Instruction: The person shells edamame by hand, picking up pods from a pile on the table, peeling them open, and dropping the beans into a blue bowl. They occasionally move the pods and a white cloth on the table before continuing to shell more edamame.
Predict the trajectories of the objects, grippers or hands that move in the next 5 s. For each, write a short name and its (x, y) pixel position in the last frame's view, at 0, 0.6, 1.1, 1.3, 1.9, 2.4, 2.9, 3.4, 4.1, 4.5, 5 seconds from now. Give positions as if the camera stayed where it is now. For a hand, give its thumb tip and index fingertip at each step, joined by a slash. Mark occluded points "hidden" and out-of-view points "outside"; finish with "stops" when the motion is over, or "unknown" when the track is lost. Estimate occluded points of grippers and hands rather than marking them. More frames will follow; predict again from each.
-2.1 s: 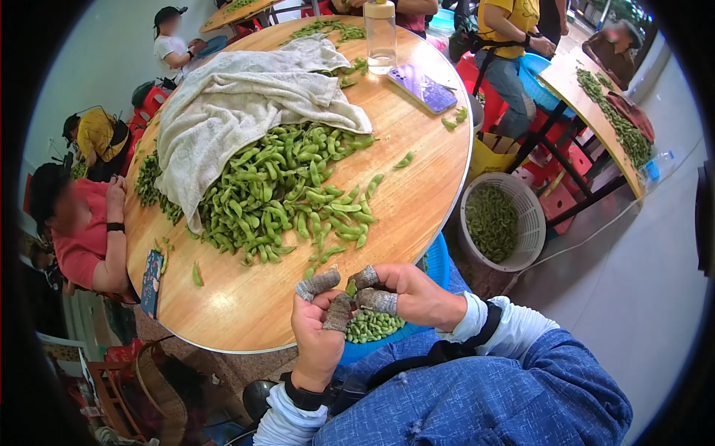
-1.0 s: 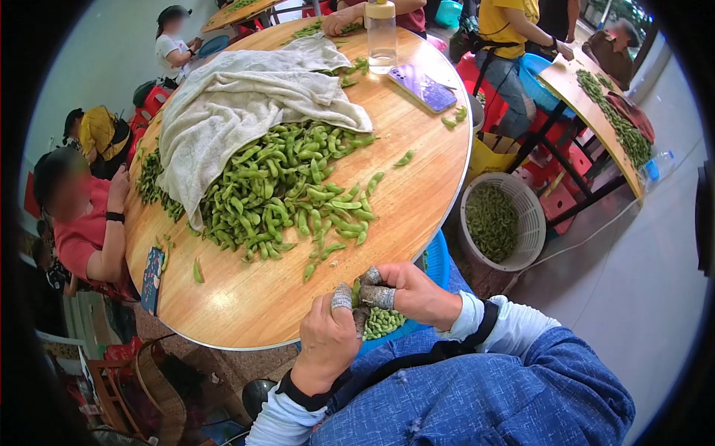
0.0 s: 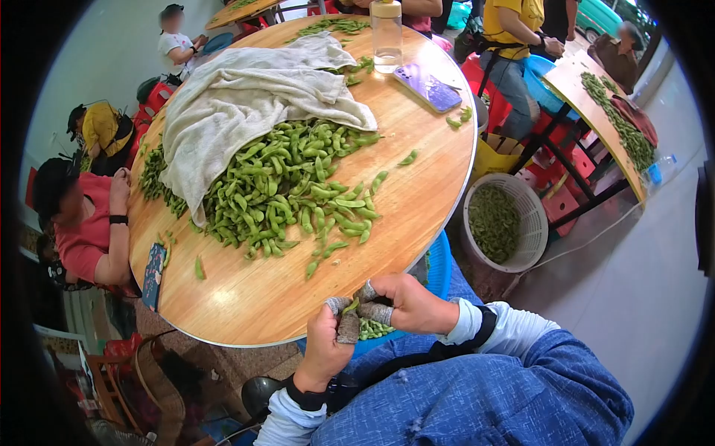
green edamame pod: (312, 269) (311, 267) (348, 297) (357, 303) (362, 304) (364, 306) (387, 300) hidden hidden hidden hidden
green edamame pod: (335, 246) (335, 246) (335, 246) (335, 246) (335, 246) (335, 246) (335, 246) (326, 244) (351, 263) (357, 265) (348, 271)
left hand: (354, 316)/(353, 307) (311, 280)/(302, 269) (345, 311)/(344, 302) (352, 312)/(350, 309) (362, 315)/(360, 309) (359, 314)/(361, 305) (359, 324)/(366, 312) (320, 242)/(310, 237) (301, 278)/(307, 265) (350, 281)/(350, 263) (363, 291)/(356, 277)
right hand: (364, 314)/(359, 306) (488, 232)/(488, 223) (362, 298)/(351, 294) (368, 304)/(358, 305) (367, 304)/(360, 306) (371, 308)/(362, 307) (398, 305)/(396, 297) (437, 256)/(433, 250) (370, 266)/(361, 255) (402, 256)/(392, 250) (372, 281)/(359, 269)

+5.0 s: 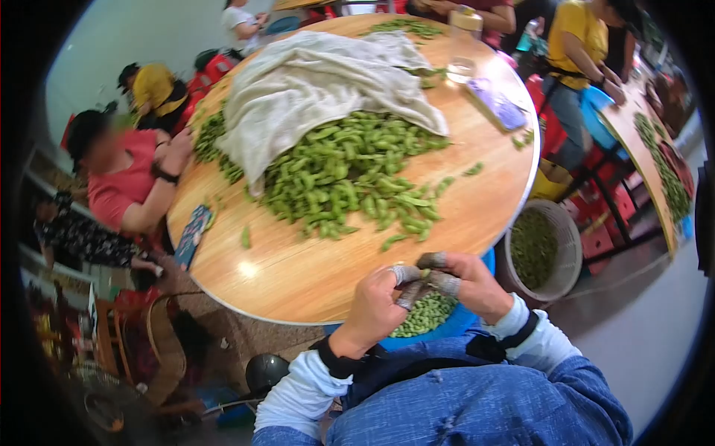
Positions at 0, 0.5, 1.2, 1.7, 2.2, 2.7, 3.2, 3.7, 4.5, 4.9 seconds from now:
green edamame pod: (410, 264) (401, 269) (395, 285) (406, 291) (407, 292) (409, 291) (412, 288) (415, 284) (419, 276) (423, 284)
left hand: (418, 286)/(415, 271) (395, 280)/(401, 260) (390, 290)/(391, 282) (400, 302)/(398, 291) (405, 302)/(400, 297) (406, 309)/(402, 288) (401, 301)/(404, 290) (393, 289)/(402, 282) (410, 300)/(411, 295) (419, 310)/(420, 303)
right hand: (430, 278)/(418, 265) (417, 288)/(410, 270) (417, 291)/(406, 287) (416, 294)/(407, 295) (412, 301)/(403, 297) (416, 291)/(411, 290) (413, 298)/(411, 292) (431, 275)/(423, 277) (433, 290)/(422, 286) (430, 298)/(421, 296)

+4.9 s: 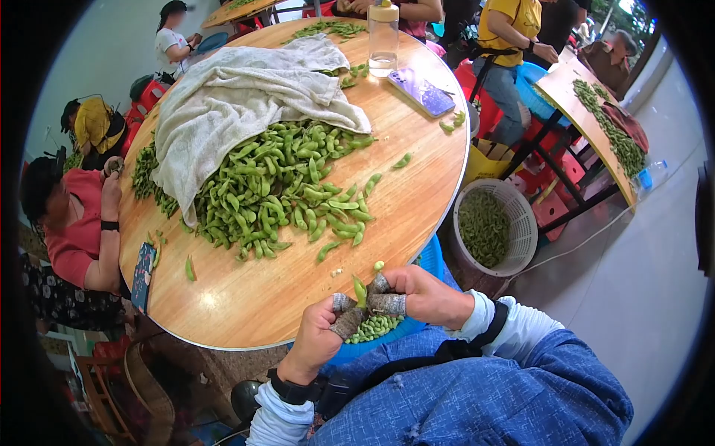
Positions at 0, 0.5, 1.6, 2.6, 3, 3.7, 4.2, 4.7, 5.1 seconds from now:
green edamame pod: (360, 291) (358, 296) (347, 311) hidden hidden hidden hidden hidden hidden
green edamame pod: (327, 249) (327, 249) (327, 249) (327, 249) (331, 244) (340, 271) (340, 284) (339, 289) (343, 297)
left hand: (364, 318)/(363, 310) (366, 320)/(362, 314) (350, 323)/(355, 325) (388, 320)/(384, 306) (323, 236)/(316, 227) (341, 284)/(339, 263) (339, 295)/(335, 275) (332, 298)/(332, 279) (331, 285)/(322, 262)
right hand: (370, 304)/(360, 304) (366, 310)/(361, 312) (366, 323)/(362, 319) (501, 218)/(498, 216) (468, 231)/(465, 228) (344, 296)/(339, 285) (341, 305)/(334, 296) (357, 298)/(358, 281) (352, 306)/(350, 296)

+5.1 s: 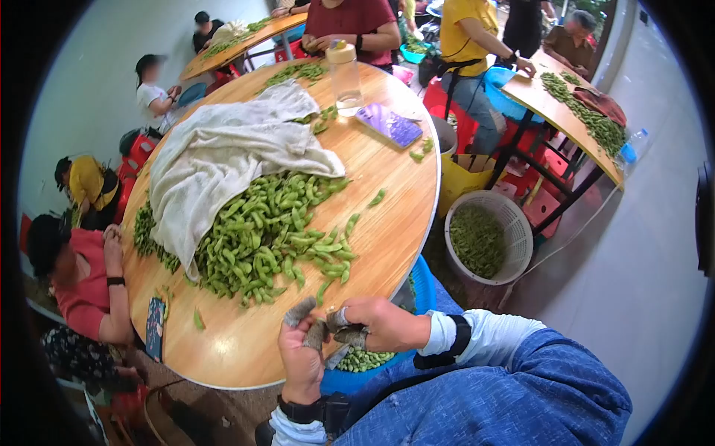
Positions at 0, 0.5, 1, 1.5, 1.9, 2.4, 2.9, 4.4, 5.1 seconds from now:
green edamame pod: (336, 330) (342, 339) (340, 322) (343, 321) (338, 324) (322, 332) (324, 352) (450, 228) hidden
left hand: (322, 321)/(312, 301) (333, 326)/(321, 302) (336, 336)/(341, 331) (340, 335)/(340, 331) (339, 341)/(328, 331) (311, 337)/(324, 337) (308, 353)/(321, 355) (317, 315)/(318, 308) (331, 326)/(332, 301)
right hand: (342, 338)/(339, 329) (345, 326)/(335, 321) (347, 323)/(337, 321) (346, 321)/(338, 322) (338, 325)/(334, 328) (322, 331)/(314, 330) (327, 351)/(319, 350) (467, 223)/(463, 218) (379, 280)/(373, 273)

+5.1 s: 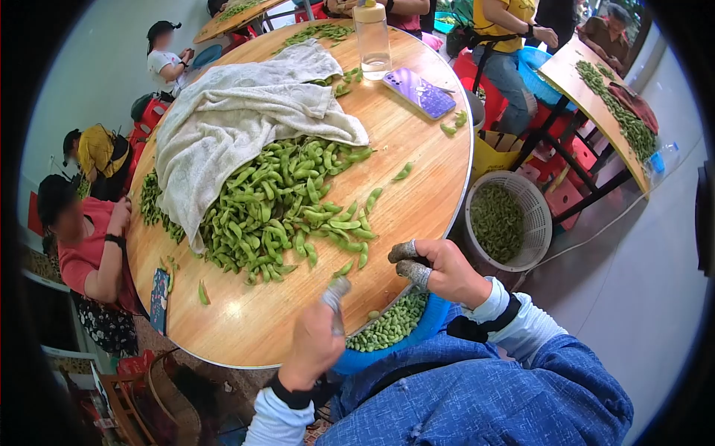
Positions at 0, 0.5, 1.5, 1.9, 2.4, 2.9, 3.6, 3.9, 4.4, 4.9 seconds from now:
green edamame pod: (344, 269) (348, 278) (358, 299) (360, 301) (356, 313) (353, 322) hidden hidden hidden hidden
green edamame pod: hidden hidden (339, 290) (339, 290) (339, 290) (339, 290) (339, 290) (345, 292) (355, 296) (355, 289)
left hand: (343, 314)/(346, 287) (344, 272)/(336, 265) (351, 313)/(351, 313) (356, 317)/(355, 313) (355, 321)/(349, 313) (359, 329)/(357, 320) (342, 256)/(346, 249) (347, 285)/(347, 271) (351, 303)/(349, 292) (349, 306)/(348, 306)
right hand: (401, 270)/(394, 260) (392, 280)/(382, 268) (365, 308)/(355, 307) (364, 307)/(359, 308) (366, 318)/(358, 316) (372, 330)/(365, 318) (464, 247)/(458, 239) (380, 281)/(371, 267) (361, 292)/(350, 286) (362, 304)/(351, 298)

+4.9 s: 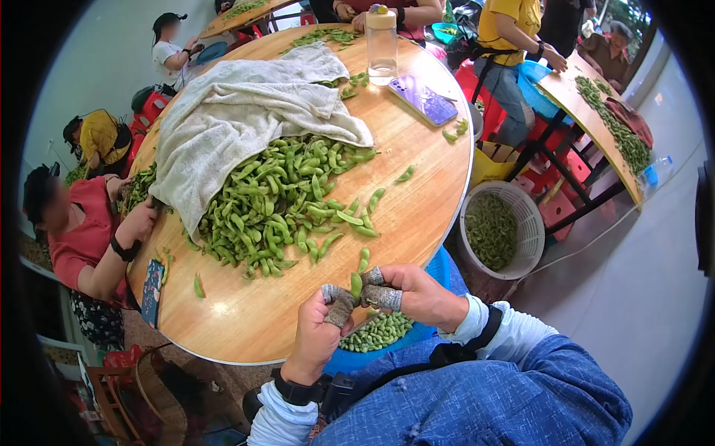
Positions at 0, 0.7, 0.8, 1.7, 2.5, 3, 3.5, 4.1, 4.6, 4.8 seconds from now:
green edamame pod: (356, 285) (358, 285) (354, 294) (351, 293) (352, 290) (346, 304) (350, 298) (360, 308) stops
left hand: (352, 300)/(351, 300) (360, 303)/(353, 297) (364, 306)/(351, 296) (343, 305)/(344, 300) (352, 301)/(352, 297) (344, 316)/(348, 294) (355, 313)/(350, 299) (361, 319)/(360, 306) stops
right hand: (366, 297)/(354, 292) (365, 293)/(356, 293) (365, 292)/(357, 292) (358, 307)/(349, 301) (360, 302)/(356, 299) (363, 308)/(359, 301) (369, 308)/(363, 302) (370, 309)/(365, 312) stops

